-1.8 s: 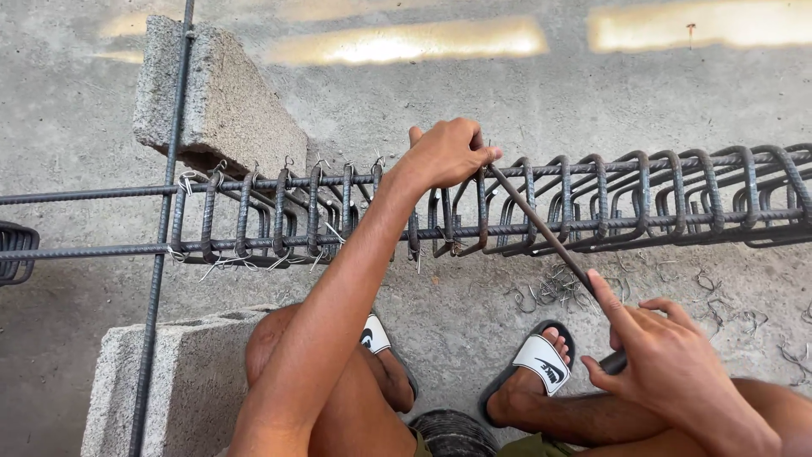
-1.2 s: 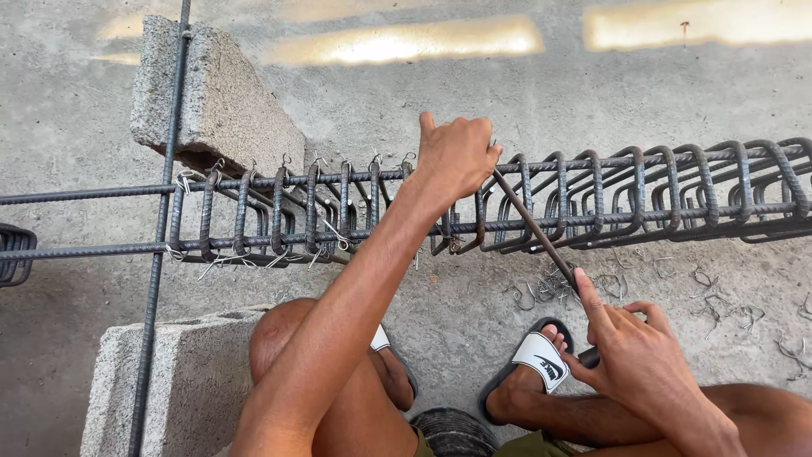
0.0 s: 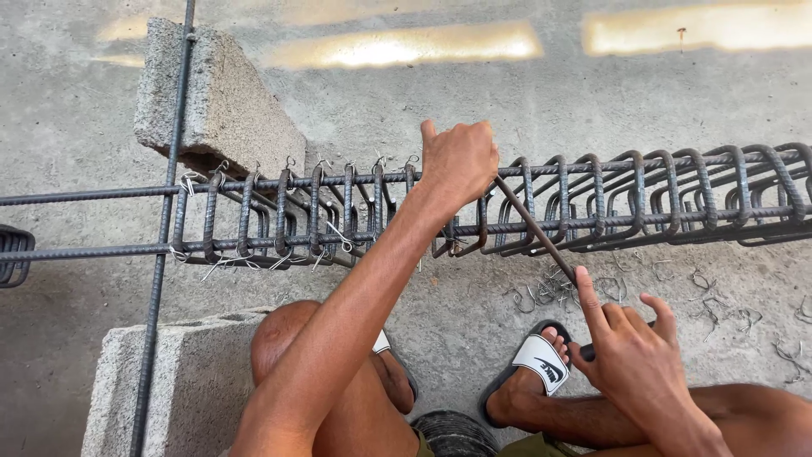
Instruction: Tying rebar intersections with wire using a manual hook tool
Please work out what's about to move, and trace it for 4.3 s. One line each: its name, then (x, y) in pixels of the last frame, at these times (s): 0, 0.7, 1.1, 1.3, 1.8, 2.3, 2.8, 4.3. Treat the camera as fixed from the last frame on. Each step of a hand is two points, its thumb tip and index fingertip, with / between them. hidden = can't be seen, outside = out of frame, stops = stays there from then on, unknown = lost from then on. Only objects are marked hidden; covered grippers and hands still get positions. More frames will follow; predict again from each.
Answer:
right hand: (574, 347)/(586, 269) (555, 342)/(579, 268) (560, 343)/(584, 267) (561, 382)/(570, 280) (612, 383)/(555, 291) (612, 370)/(565, 283) (627, 385)/(555, 298) (608, 387)/(556, 296)

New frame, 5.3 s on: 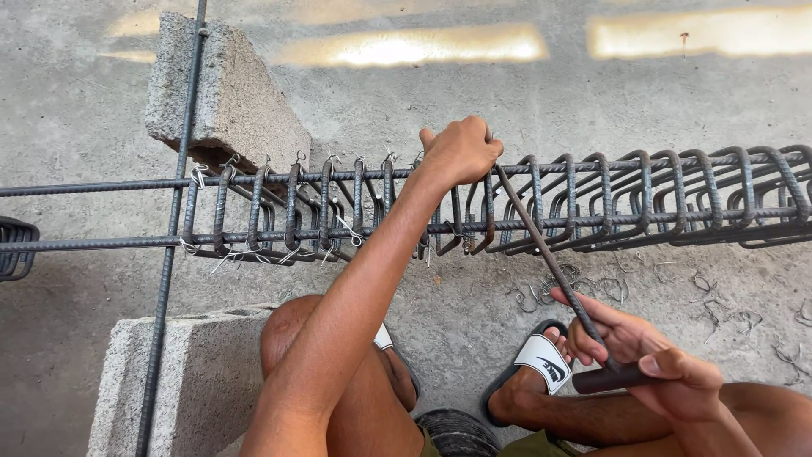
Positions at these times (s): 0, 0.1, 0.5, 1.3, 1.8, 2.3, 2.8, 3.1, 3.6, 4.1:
steel tying hook with T-handle: (554, 267) (557, 264) (566, 260) (584, 253) (578, 254) (577, 253) (575, 254) (563, 248) (558, 244) (558, 239)
twisted silver tie wire: (494, 165) (493, 166) (492, 161) hidden hidden (481, 154) (478, 155) (486, 163) (491, 166) (495, 169)
left hand: (495, 145)/(487, 163) (496, 143)/(487, 160) (494, 141)/(479, 159) (496, 168)/(483, 156) (502, 169)/(485, 162) (493, 173)/(482, 164) (481, 156)/(475, 159) (488, 149)/(478, 156) (501, 164)/(480, 161) (499, 164)/(487, 170)
right hand: (649, 370)/(554, 293) (648, 360)/(561, 291) (653, 351)/(567, 288) (668, 344)/(582, 280) (662, 343)/(576, 279) (661, 342)/(574, 278) (656, 343)/(573, 279) (642, 347)/(564, 280) (632, 348)/(558, 279) (630, 340)/(559, 272)

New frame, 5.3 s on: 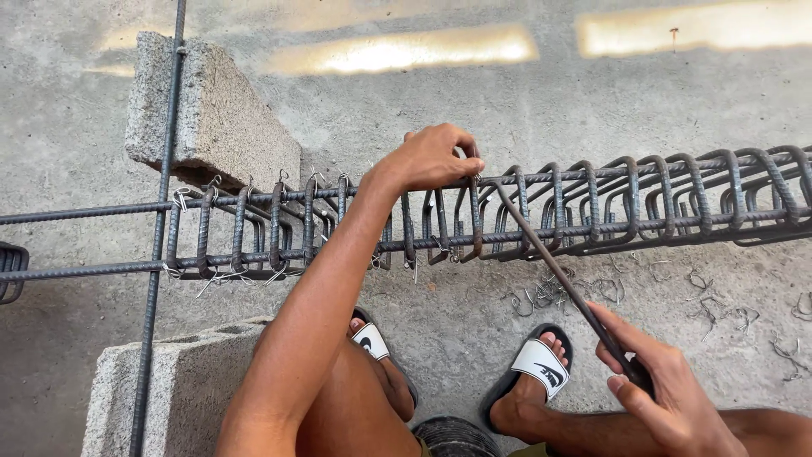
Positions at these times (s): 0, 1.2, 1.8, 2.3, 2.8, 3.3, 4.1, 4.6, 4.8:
steel tying hook with T-handle: (565, 282) (572, 276) (571, 276) (566, 277) (563, 279) (559, 281) (619, 276) (583, 269) (570, 271)
twisted silver tie wire: (483, 185) (482, 180) (485, 180) (484, 174) (481, 173) (478, 181) (474, 170) (471, 182) (468, 179)
left hand: (483, 164)/(472, 171) (502, 165)/(484, 180) (495, 167)/(482, 180) (505, 152)/(484, 173) (493, 150)/(483, 170) (476, 148)/(479, 160) (494, 137)/(478, 142) (496, 162)/(455, 164) (492, 165)/(454, 171)
right hand: (618, 395)/(585, 309) (610, 360)/(614, 292) (601, 359)/(612, 288) (590, 355)/(604, 285) (595, 362)/(600, 290) (592, 372)/(592, 293) (659, 402)/(665, 307) (596, 368)/(603, 291) (586, 375)/(589, 296)

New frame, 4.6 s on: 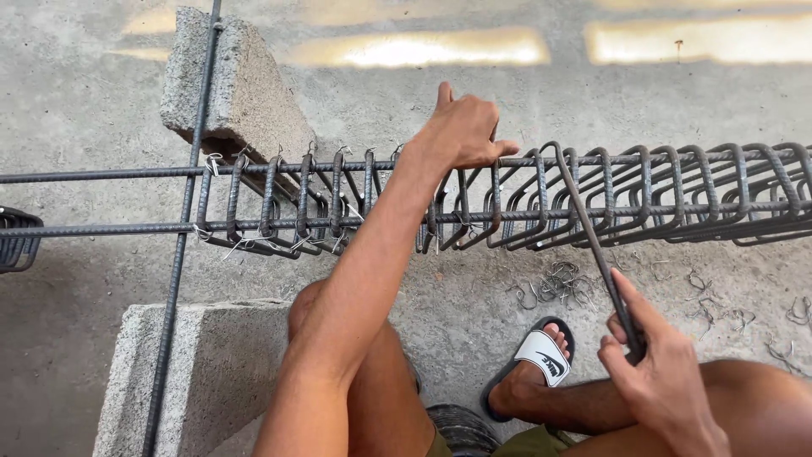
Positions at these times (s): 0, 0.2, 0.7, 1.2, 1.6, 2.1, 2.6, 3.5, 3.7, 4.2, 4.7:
steel tying hook with T-handle: (598, 251) (586, 252) (587, 246) (513, 236) (513, 219) (481, 235) (483, 232) (543, 216) (535, 217) (556, 195) (709, 184)
left hand: (515, 149)/(476, 148) (511, 153)/(475, 155) (504, 126)/(474, 131) (466, 153)/(461, 152) (470, 163)/(458, 146) (446, 141)/(444, 134) (440, 141)/(433, 139) (391, 130)/(384, 130) (390, 132)/(383, 134) (477, 171)/(462, 172) (522, 315)/(522, 318)
right hand: (607, 345)/(616, 273) (597, 351)/(603, 276) (605, 337)/(592, 276) (523, 310)/(512, 256) (501, 313)/(512, 249) (480, 321)/(484, 263) (485, 314)/(488, 256) (538, 293)/(538, 241) (528, 299)/(532, 245) (551, 284)/(558, 229) (705, 279)/(696, 218)

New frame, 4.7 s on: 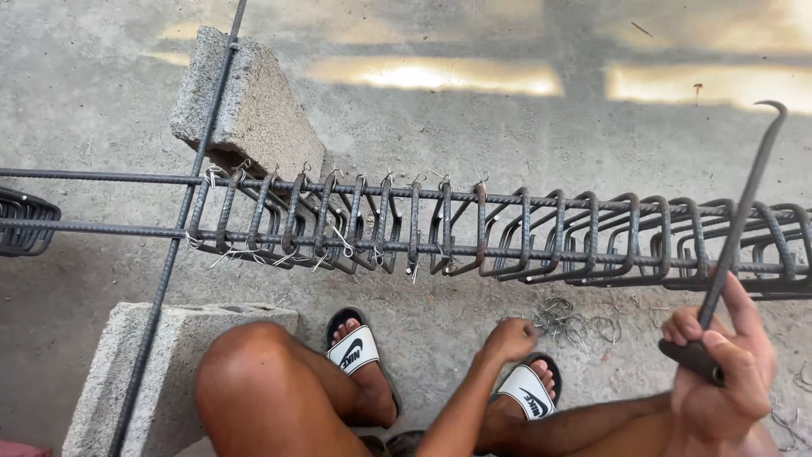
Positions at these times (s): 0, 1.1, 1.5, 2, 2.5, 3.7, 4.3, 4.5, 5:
steel tying hook with T-handle: (735, 235) (697, 191) outside (796, 283) (767, 286) (540, 235) (509, 244) (507, 245) (522, 238)
left hand: (530, 342)/(530, 345) (515, 346)/(515, 345) (511, 352)/(512, 346) (509, 352)/(511, 331) (544, 353)/(542, 355) (426, 92)/(431, 115) stops
right hand: (719, 338)/(718, 270) (684, 296)/(692, 233) outside unknown

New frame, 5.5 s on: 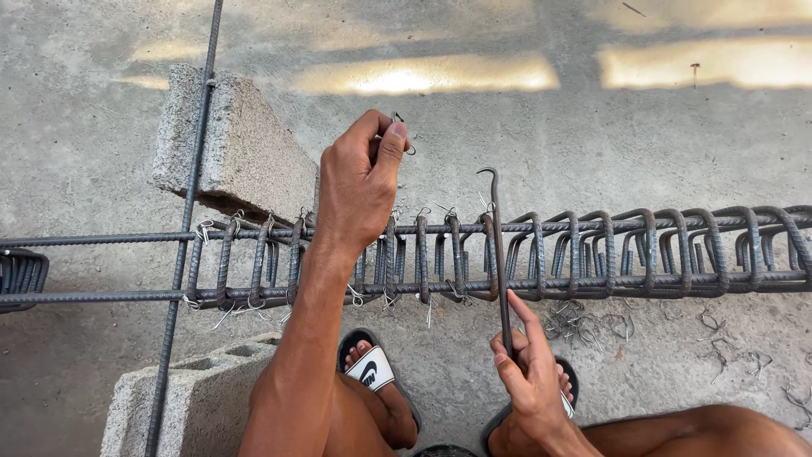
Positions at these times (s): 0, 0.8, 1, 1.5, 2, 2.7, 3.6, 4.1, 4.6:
steel tying hook with T-handle: (500, 264) (580, 236) (587, 239) (544, 257) (574, 248) (552, 218) (566, 225) (545, 234) (533, 250)
bent dark piece of tie wire: (405, 132) (403, 135) (403, 134) (410, 134) (421, 137) (453, 171) stops
left hand: (401, 131)/(407, 152) (401, 131)/(404, 154) (401, 131)/(404, 154) (408, 130)/(411, 152) (424, 134)/(423, 155) (453, 152)/(450, 178) stops
right hand: (503, 359)/(512, 294) (572, 322)/(586, 261) (576, 320)/(593, 263) (543, 343)/(555, 282) (570, 329)/(585, 270) (579, 305)/(579, 246) (579, 300)/(568, 247) (543, 319)/(551, 261) (533, 331)/(545, 276)

